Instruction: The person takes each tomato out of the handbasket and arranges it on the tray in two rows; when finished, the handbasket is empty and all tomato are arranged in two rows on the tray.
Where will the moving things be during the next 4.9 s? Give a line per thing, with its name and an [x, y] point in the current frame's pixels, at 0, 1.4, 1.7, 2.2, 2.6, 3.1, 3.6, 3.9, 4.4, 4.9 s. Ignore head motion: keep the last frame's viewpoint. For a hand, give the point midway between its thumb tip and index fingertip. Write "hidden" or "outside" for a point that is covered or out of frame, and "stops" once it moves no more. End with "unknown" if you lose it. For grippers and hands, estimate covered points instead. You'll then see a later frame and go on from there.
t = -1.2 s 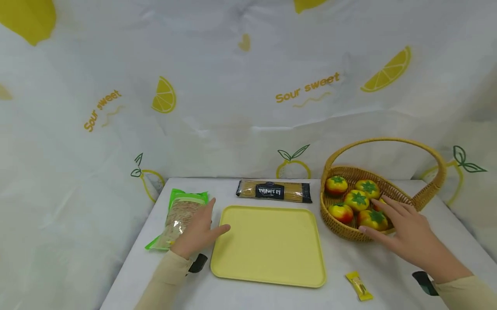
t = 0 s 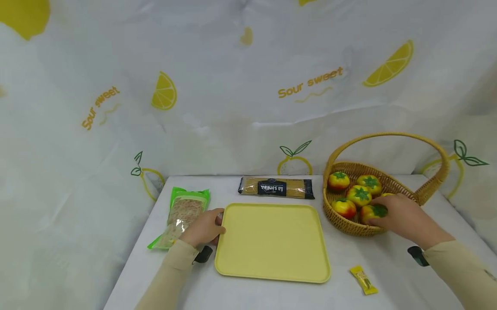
yellow-red tomato: [374, 214] [328, 195] [286, 203] [250, 212] [241, 217] stops
right hand: [378, 215] [326, 194] [285, 203] [248, 213] [240, 217] [239, 217] [239, 217] [239, 214] [280, 212] [368, 206]

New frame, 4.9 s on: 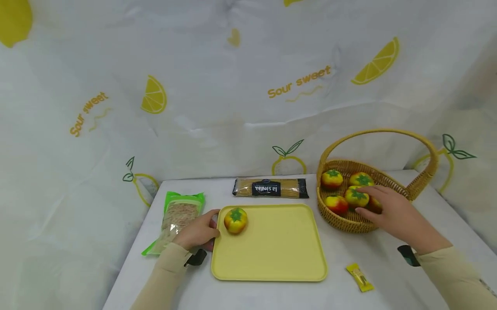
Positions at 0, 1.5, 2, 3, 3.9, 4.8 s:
yellow-red tomato: [376, 203] [381, 199] [381, 198] [318, 197] [264, 219] [265, 220]
right hand: [362, 203] [387, 201] [387, 199] [317, 195] [265, 218] [266, 220]

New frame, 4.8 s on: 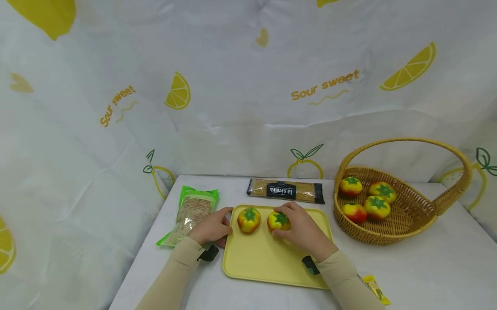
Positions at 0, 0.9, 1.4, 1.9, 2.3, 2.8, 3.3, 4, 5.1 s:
yellow-red tomato: [377, 208] [377, 208] [377, 208] [378, 207] [379, 206] [377, 207] [377, 206] [380, 203] [339, 203]
right hand: [279, 222] [280, 220] [291, 213] [355, 202] [382, 202] [382, 207] [382, 207] [385, 205] [342, 204]

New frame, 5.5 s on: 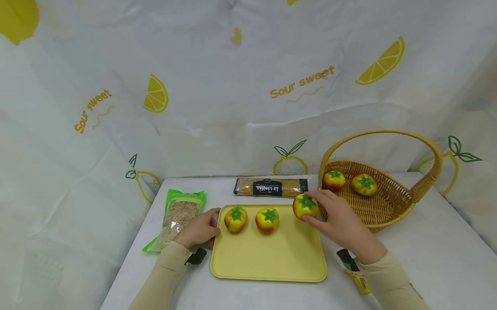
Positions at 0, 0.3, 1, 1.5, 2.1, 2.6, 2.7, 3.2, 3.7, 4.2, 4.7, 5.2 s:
yellow-red tomato: [306, 207] [301, 210] [297, 217] stops
yellow-red tomato: [337, 205] [337, 205] [337, 205] [337, 205] [337, 205] [337, 205] [337, 205] [338, 202] [338, 202] [339, 201] [337, 194] [287, 215]
right hand: [311, 207] [306, 211] [301, 216] [301, 217] [301, 217] [315, 202] [324, 198] [341, 194] [342, 200] [343, 198] [342, 193] [292, 215]

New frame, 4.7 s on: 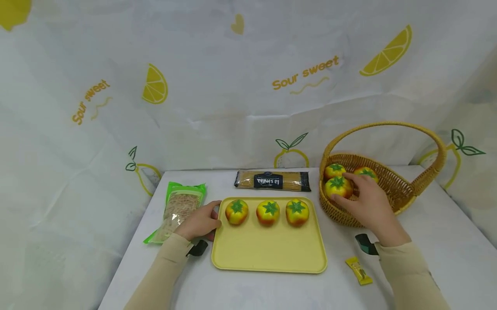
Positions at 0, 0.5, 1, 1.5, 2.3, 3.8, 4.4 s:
yellow-red tomato: [339, 188] [288, 209] [239, 237] [234, 242] [235, 241] [237, 245] [237, 245]
right hand: [343, 187] [293, 209] [243, 238] [237, 243] [237, 241] [293, 208] [377, 181]

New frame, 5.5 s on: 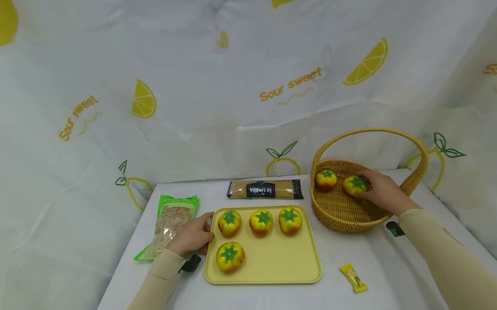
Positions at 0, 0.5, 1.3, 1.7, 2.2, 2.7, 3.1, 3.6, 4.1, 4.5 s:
yellow-red tomato: [355, 185] [359, 189] [301, 215] [276, 234] [266, 247] [263, 251] stops
right hand: [363, 184] [365, 189] [309, 214] [283, 234] [272, 247] [270, 251] stops

